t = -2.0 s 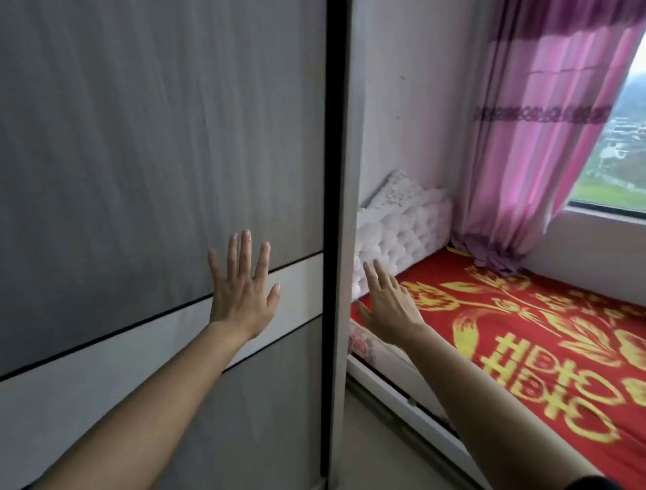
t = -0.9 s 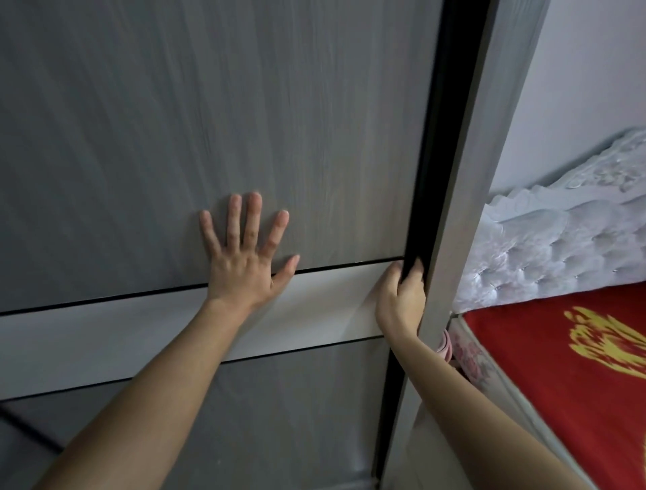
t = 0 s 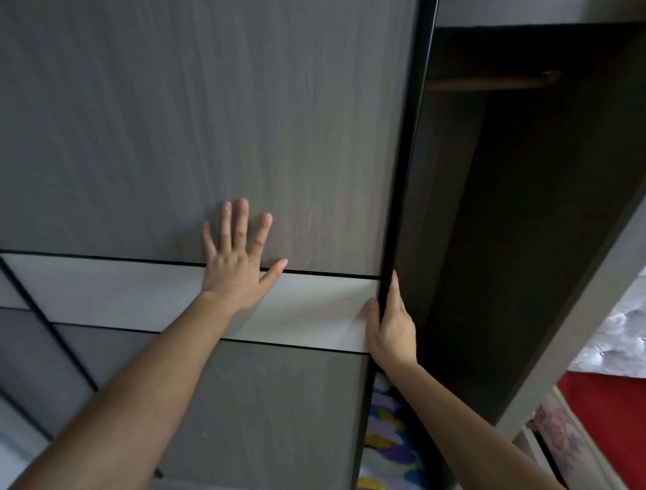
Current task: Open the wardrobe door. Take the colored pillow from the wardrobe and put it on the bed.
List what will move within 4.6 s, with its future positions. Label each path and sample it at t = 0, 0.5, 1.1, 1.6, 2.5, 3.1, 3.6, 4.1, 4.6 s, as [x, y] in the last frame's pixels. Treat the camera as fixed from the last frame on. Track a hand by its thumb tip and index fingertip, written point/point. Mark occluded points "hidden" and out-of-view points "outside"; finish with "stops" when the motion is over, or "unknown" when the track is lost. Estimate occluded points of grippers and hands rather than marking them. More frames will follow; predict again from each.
gray sliding wardrobe door with white stripe: [187, 217] [95, 218] [23, 247] outside outside hidden hidden hidden hidden
multicolored feather-print pillow: [386, 439] [386, 439] [386, 439] [386, 439] [386, 439] [386, 439] [336, 428] [338, 397] [343, 384]
left hand: [282, 260]/[261, 211] [197, 277]/[174, 225] [135, 313]/[131, 254] [124, 312]/[128, 266] [334, 346]/[339, 325] [327, 413]/[328, 395] [322, 462]/[331, 433] [318, 427]/[327, 409] [319, 400]/[326, 396]
right hand: [372, 299]/[394, 269] [282, 309]/[300, 262] [200, 310]/[213, 258] [192, 304]/[189, 273] [392, 358]/[396, 343] [358, 421]/[362, 404] [348, 463]/[355, 434] [352, 439]/[356, 413] [350, 438]/[356, 403]

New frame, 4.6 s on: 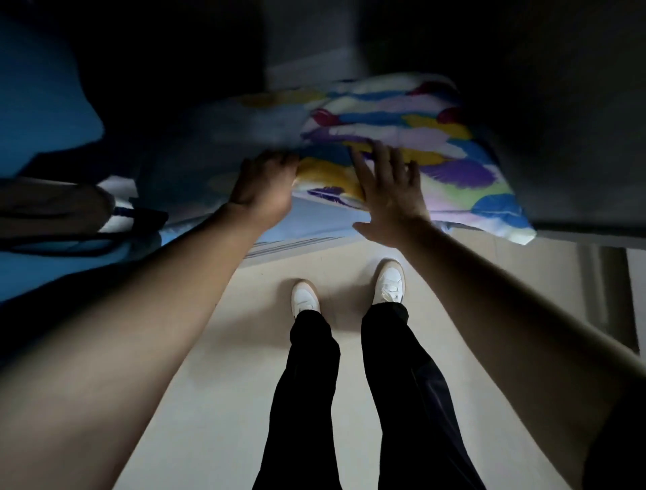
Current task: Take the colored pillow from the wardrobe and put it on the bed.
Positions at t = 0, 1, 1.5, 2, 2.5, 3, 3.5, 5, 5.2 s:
multicolored feather-print pillow: [328, 147] [429, 262] [606, 398] outside outside outside hidden outside outside
left hand: [280, 181]/[291, 161] [385, 345]/[418, 307] outside unknown
right hand: [361, 217]/[360, 150] [593, 457]/[573, 392] outside unknown

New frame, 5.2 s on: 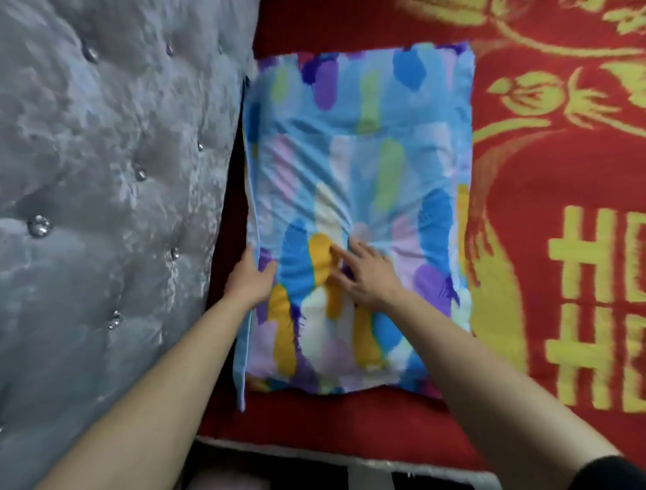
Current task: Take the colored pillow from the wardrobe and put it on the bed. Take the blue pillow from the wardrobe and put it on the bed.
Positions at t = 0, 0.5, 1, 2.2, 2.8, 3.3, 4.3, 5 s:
multicolored feather-print pillow: [353, 222] [350, 214] [334, 182] [330, 214] stops
left hand: [274, 261]/[259, 252] [266, 248]/[256, 240] [262, 229]/[238, 208] [353, 185]/[298, 89] unknown
right hand: [334, 270]/[335, 244] [418, 239]/[447, 255] [395, 231]/[426, 220] [560, 197]/outside unknown

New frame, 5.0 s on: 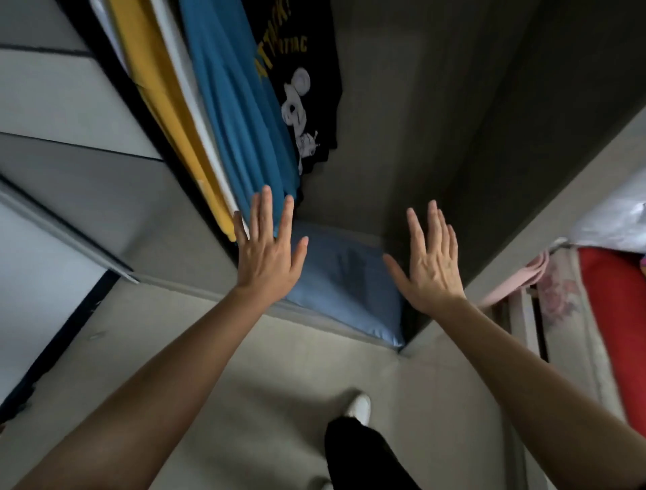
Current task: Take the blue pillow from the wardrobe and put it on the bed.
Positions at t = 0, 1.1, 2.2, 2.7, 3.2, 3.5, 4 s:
plain blue pillow: [333, 283] [333, 283] [336, 274] [334, 293] [346, 304] [371, 327] [438, 470]
left hand: [305, 237]/[287, 199] [314, 289]/[320, 271] [307, 293]/[320, 274] [307, 296]/[320, 284] [310, 273]/[326, 270] [331, 285]/[356, 283] [420, 426]/[460, 438]
right hand: [389, 254]/[415, 211] [335, 301]/[351, 286] [345, 304]/[346, 285] [341, 324]/[349, 304] [351, 314]/[363, 297] [367, 352]/[402, 330] outside

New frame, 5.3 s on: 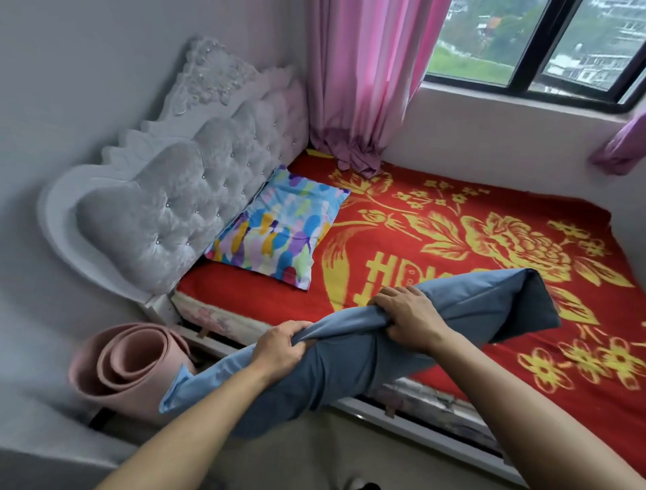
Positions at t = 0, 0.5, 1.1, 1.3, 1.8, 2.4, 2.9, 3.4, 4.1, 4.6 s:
plain blue pillow: [353, 349] [342, 251] [315, 203] [302, 188] [299, 152] [278, 196] [280, 198] [286, 189] [284, 195] [283, 200]
left hand: [310, 340]/[315, 327] [309, 230]/[313, 227] [289, 178]/[294, 175] [281, 167]/[286, 165] [287, 136]/[289, 137] [264, 181]/[259, 176] [255, 193]/[249, 188] [248, 189]/[247, 194] [261, 208]/[251, 200] [258, 210]/[249, 203]
right hand: [392, 323]/[370, 303] [368, 236]/[358, 226] [339, 188]/[334, 180] [328, 175]/[324, 169] [327, 131]/[324, 125] [283, 212]/[293, 208] [295, 212]/[310, 232] [302, 193]/[319, 200] [284, 220]/[306, 217] [286, 226]/[306, 223]

